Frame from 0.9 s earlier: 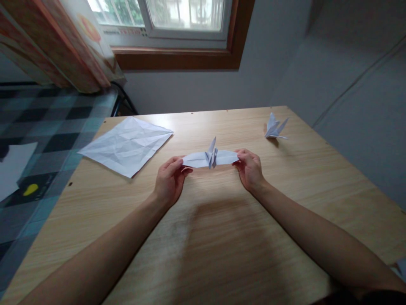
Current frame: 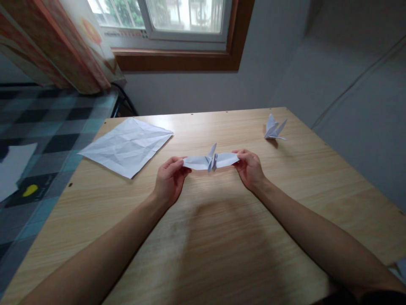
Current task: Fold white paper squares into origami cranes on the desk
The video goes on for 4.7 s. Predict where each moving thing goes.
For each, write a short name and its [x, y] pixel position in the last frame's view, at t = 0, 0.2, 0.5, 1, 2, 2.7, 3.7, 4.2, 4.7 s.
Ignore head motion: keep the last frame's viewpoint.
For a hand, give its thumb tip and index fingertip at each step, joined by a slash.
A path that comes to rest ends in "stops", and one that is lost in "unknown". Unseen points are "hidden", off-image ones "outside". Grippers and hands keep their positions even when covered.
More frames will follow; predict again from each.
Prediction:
white origami crane: [211, 161] [211, 165] [210, 164] [210, 160] [261, 130] stops
creased white paper square: [129, 146] [129, 146] [129, 146] [129, 146] [129, 146] [124, 145] [212, 195] [212, 187] [206, 179]
left hand: [185, 161]/[181, 165] [193, 166]/[184, 163] [197, 167]/[189, 159] [192, 164]/[183, 158] [190, 166]/[187, 163] [153, 160]/[141, 155] [208, 193]/[211, 174] [207, 195]/[197, 167] [202, 188]/[188, 162]
right hand: [237, 155]/[239, 159] [234, 156]/[237, 160] [234, 155]/[239, 159] [235, 155]/[239, 155] [260, 137]/[259, 140] [234, 153]/[234, 162] [245, 147]/[243, 146] [211, 191]/[211, 166] [239, 152]/[241, 146]

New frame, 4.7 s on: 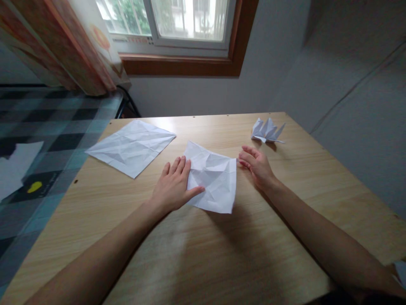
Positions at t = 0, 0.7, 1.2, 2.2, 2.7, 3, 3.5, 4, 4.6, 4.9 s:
creased white paper square: [208, 177] [217, 166] [210, 168] [213, 165] [215, 167] [213, 169] [212, 170] [209, 167] [198, 167] [198, 165]
left hand: [203, 187]/[190, 162] [202, 179]/[184, 152] [201, 177]/[177, 142] [188, 170]/[181, 150] [200, 181]/[205, 167] [198, 182]/[198, 163] [196, 183]/[193, 162] [192, 181]/[204, 167] [204, 184]/[207, 184] [201, 178]/[209, 168]
right hand: [239, 153]/[241, 147] [232, 161]/[233, 157] [232, 174]/[232, 174] [233, 165]/[238, 163] [200, 181]/[202, 150] [194, 183]/[197, 158] [222, 178]/[226, 155] [228, 182]/[223, 185] [218, 181]/[215, 180] [220, 175]/[215, 164]

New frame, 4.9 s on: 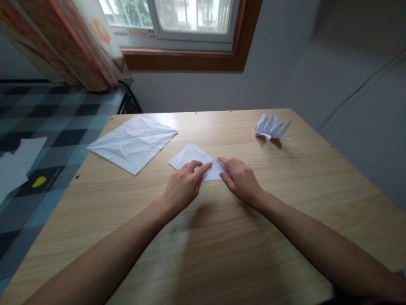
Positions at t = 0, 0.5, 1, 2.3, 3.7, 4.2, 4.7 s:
creased white paper square: [199, 162] [198, 162] [199, 162] [209, 173] [206, 169] [205, 168] [212, 159]
left hand: [202, 175]/[211, 165] [213, 194]/[213, 170] [210, 191]/[211, 170] [200, 178]/[205, 174] [209, 191]/[212, 172] [207, 186]/[210, 172] [194, 166]/[197, 167]
right hand: [222, 172]/[217, 161] [212, 202]/[215, 170] [231, 178]/[231, 182] [224, 185]/[219, 184] [231, 176]/[231, 180] [226, 177]/[225, 180] [222, 170]/[226, 143]

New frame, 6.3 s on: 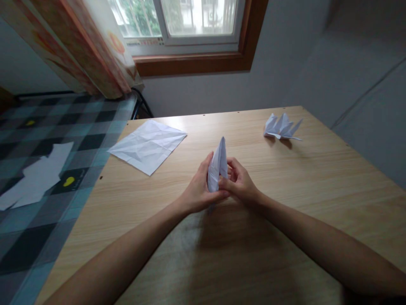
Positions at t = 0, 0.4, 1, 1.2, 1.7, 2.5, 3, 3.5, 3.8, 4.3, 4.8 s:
creased white paper square: [218, 167] [220, 165] [222, 173] [220, 174] [221, 177] [221, 179] [224, 176] stops
right hand: [216, 182]/[219, 166] [221, 176]/[226, 158] [227, 169]/[231, 150] [221, 170]/[227, 152] [230, 168]/[224, 163] [213, 193]/[211, 163] [224, 186]/[222, 161] [239, 185]/[231, 165] [239, 181]/[233, 174] [241, 172]/[239, 175] [232, 197]/[226, 184]

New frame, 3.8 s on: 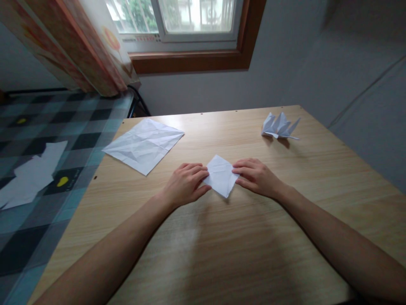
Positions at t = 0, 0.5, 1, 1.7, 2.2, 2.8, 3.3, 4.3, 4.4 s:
left hand: [211, 188]/[209, 178] [207, 177]/[207, 177] [208, 182]/[207, 184] [212, 183]/[209, 187] [209, 182]/[214, 182] [212, 185]/[211, 180] [212, 186]/[214, 171] [215, 190]/[218, 175] [215, 191]/[218, 175]
right hand: [236, 180]/[231, 174] [238, 172]/[236, 175] [229, 196]/[223, 183] [226, 189]/[233, 190] [226, 185]/[224, 186] [234, 193]/[241, 202] [228, 198]/[217, 196] [222, 192]/[222, 196] [224, 192]/[222, 196]

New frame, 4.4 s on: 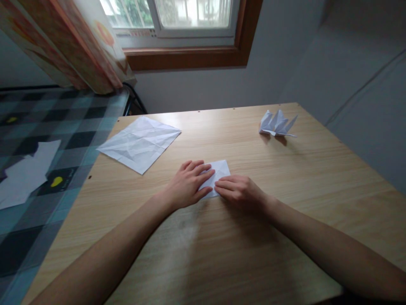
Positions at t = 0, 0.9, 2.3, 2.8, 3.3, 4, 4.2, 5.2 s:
creased white paper square: [214, 177] [214, 177] [217, 171] [214, 173] [216, 169] [215, 174] [214, 174] [220, 167]
left hand: [212, 189]/[215, 174] [204, 182]/[211, 160] [208, 183]/[201, 188] [206, 185]/[208, 187] [203, 182]/[207, 177] [207, 176]/[214, 162] [205, 174]/[205, 154] [214, 184]/[215, 180]
right hand: [220, 190]/[219, 195] [224, 196]/[228, 190] [216, 186]/[214, 184] [216, 193]/[211, 181] [230, 181]/[225, 183] [229, 190]/[220, 189] [227, 192]/[217, 193] [220, 193]/[214, 195]

